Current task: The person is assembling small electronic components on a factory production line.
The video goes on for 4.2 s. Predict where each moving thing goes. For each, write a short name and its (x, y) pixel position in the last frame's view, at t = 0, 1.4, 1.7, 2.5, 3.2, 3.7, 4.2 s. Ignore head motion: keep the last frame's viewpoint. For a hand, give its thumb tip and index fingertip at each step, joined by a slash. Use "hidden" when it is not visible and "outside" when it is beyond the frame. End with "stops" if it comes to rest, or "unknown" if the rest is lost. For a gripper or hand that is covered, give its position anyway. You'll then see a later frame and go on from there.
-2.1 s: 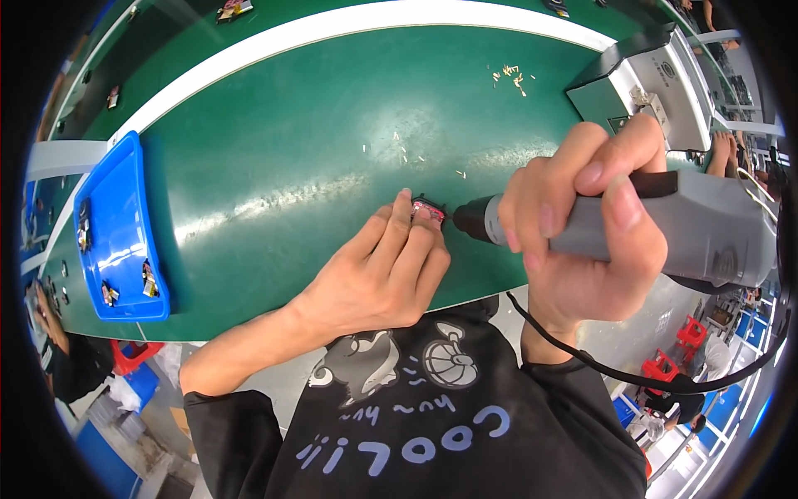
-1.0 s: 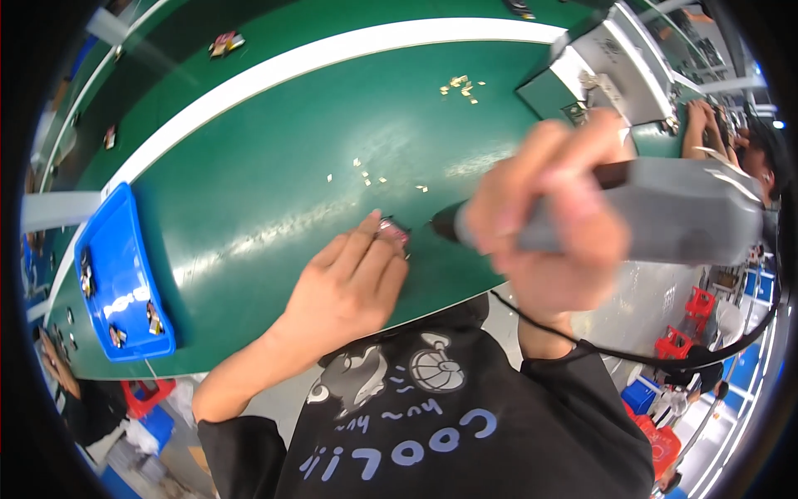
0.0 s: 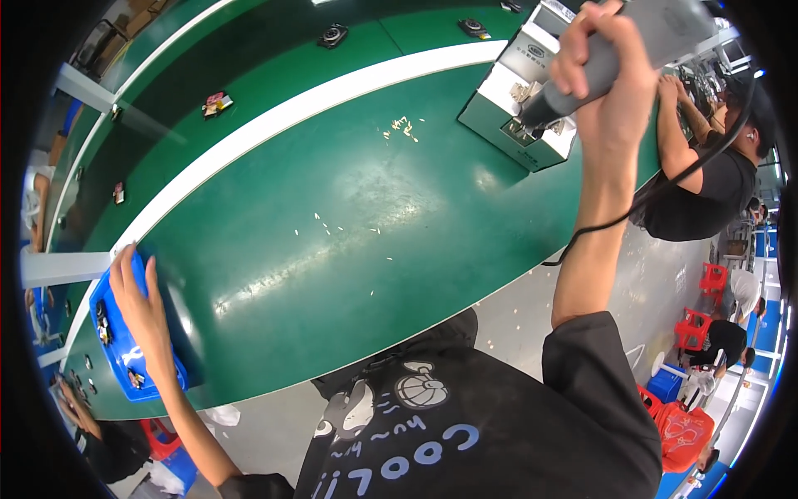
grey electric screwdriver: (611, 60) (400, 276) (369, 267) (355, 265) (352, 267) (352, 262) (354, 283)
left hand: (147, 261)/(133, 243) (323, 300)/(320, 295) (326, 295)/(319, 295) (325, 293)/(318, 300) (326, 298)/(324, 292) (328, 300)/(327, 290) (326, 307)/(323, 300)
right hand: (593, 15)/(585, 32) (413, 245)/(398, 239) (365, 233)/(356, 231) (347, 236)/(338, 234) (349, 233)/(336, 233) (339, 232)/(345, 233) (314, 286)/(339, 266)

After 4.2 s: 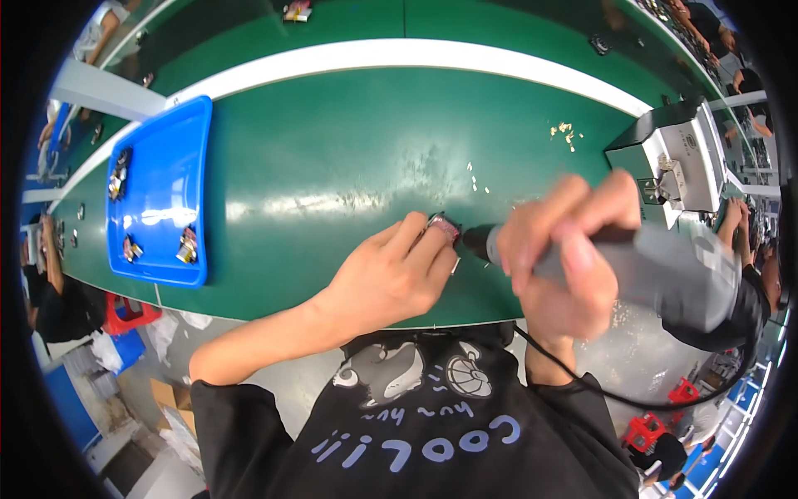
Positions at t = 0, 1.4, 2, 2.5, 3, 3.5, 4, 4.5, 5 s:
grey electric screwdriver: (611, 259) (744, 351) (745, 202) (745, 264) (733, 193) (739, 197) (725, 187) (699, 345) (651, 438)
pink watch module with dangling battery: (444, 230) (320, 5) (380, 104) (404, 192) (418, 194) (436, 200) (432, 199) (437, 202) (438, 204)
left hand: (420, 259)/(425, 250) (316, 10)/outside (376, 125)/(403, 93) (390, 220)/(420, 197) (405, 216)/(430, 199) (424, 217)/(448, 208) (422, 222)/(446, 205) (426, 225)/(449, 204) (428, 228)/(451, 207)

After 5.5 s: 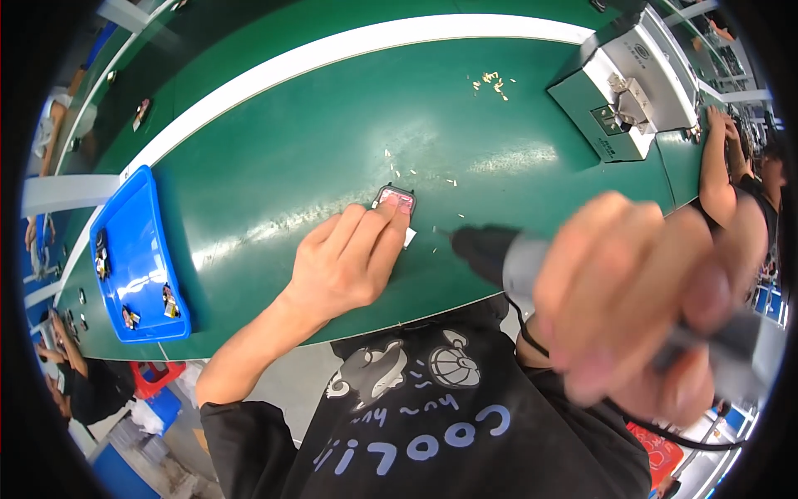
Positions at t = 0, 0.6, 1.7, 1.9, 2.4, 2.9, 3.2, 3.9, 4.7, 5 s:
grey electric screwdriver: (630, 312) (553, 177) (679, 249) (666, 239) (692, 227) (722, 212) (742, 201) (723, 106) (661, 185) (653, 171)
pink watch module with dangling battery: (397, 202) (391, 204) (388, 139) (354, 25) (390, 5) stops
black watch module with yellow-edged battery: (130, 317) (130, 317) (130, 317) (130, 317) (130, 317) (130, 317) (130, 317) (130, 317) (114, 332) (112, 327)
left hand: (377, 224)/(390, 209) (382, 218)/(381, 231) (341, 156)/(357, 140) (312, 50)/(327, 32) (395, 336)/(390, 278) (440, 218)/(430, 167) (380, 193)/(366, 152) (130, 296)/(114, 290) (139, 316)/(117, 305) (133, 311)/(116, 309)
right hand: (676, 405)/(705, 371) (552, 149)/(508, 98) (710, 257)/(704, 242) (695, 244)/(689, 234) unknown

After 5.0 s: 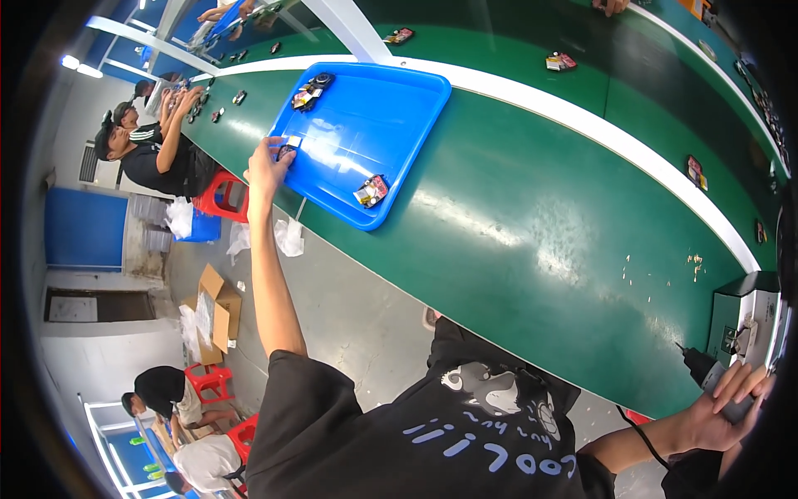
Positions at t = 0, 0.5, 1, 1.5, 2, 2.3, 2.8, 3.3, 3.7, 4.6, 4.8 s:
grey electric screwdriver: (726, 387) (708, 430) (706, 420) (710, 388) (712, 372) (712, 360) (712, 407) (701, 427) (698, 427) (700, 395) (701, 372)
black watch module with yellow-edged battery: (288, 150) (571, 304) (584, 287) (253, 143) (219, 117) stops
pink watch module with silver battery: (372, 191) (372, 191) (372, 191) (372, 191) (372, 191) (372, 191) (380, 176) (557, 249) (567, 275) (585, 281) (585, 283)
left hand: (293, 154)/(278, 137) (548, 312)/(577, 284) (559, 299)/(590, 268) (276, 139)/(265, 126) (251, 128)/(239, 119) (332, 185)/(329, 163) (383, 188)/(389, 160) (551, 258)/(563, 228) (545, 308)/(568, 263) (557, 297)/(583, 284) (561, 298)/(582, 287)

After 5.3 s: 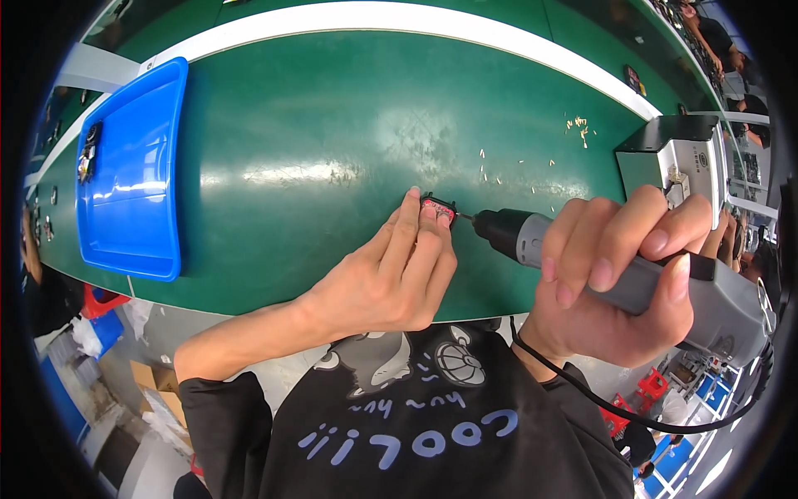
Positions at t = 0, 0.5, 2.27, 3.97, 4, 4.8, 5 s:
grey electric screwdriver: (630, 274) (617, 278) (620, 229) (748, 225) (748, 224) (660, 288) (635, 268)
pink watch module with silver battery: (436, 211) (437, 217) (434, 217) (337, 133) (332, 135) (419, 208) (422, 209)
left hand: (421, 231)/(429, 220) (421, 238)/(429, 227) (413, 242)/(428, 226) (319, 154)/(335, 107) (314, 157)/(330, 109) (394, 234)/(417, 215) (396, 234)/(421, 217)
right hand: (685, 271)/(660, 247) (671, 271)/(640, 246) (614, 198)/(596, 191) (766, 194)/(752, 198) (765, 193)/(752, 197) (701, 267)/(676, 249) (669, 233)/(640, 217)

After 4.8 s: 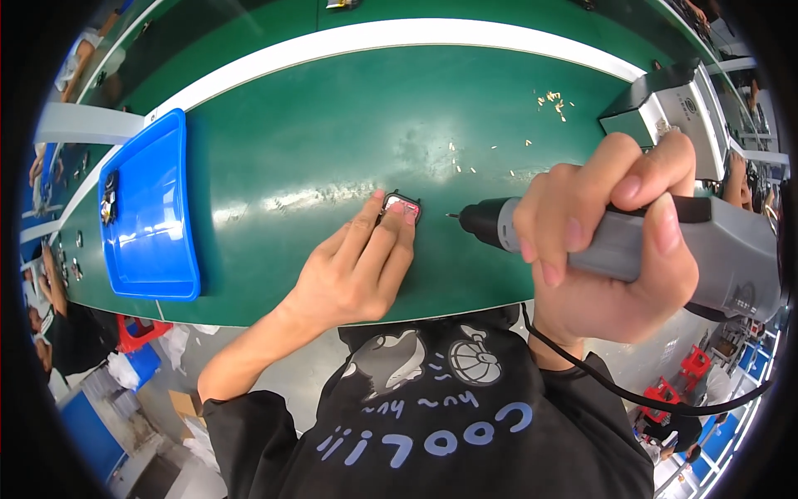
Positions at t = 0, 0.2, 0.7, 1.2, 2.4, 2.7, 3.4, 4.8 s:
grey electric screwdriver: (630, 243) (588, 223) (545, 202) (550, 211) (747, 245) (772, 199) (734, 177) (619, 155)
pink watch module with silver battery: (400, 208) (401, 209) (400, 207) (401, 208) (501, 6) (558, 13) stops
small black and pink watch module: (340, 4) hidden hidden hidden hidden hidden (368, 199) (434, 200)
left hand: (385, 237)/(401, 216) (386, 236)/(405, 217) (397, 233)/(397, 223) (396, 234)/(399, 222) (450, 20)/(477, 7) outside (347, 232)/(372, 193) (423, 238)/(425, 226)
right hand: (679, 209)/(639, 193) (621, 175)/(580, 165) (576, 153)/(528, 145) (557, 164)/(521, 155) (776, 236)/(763, 216) unknown

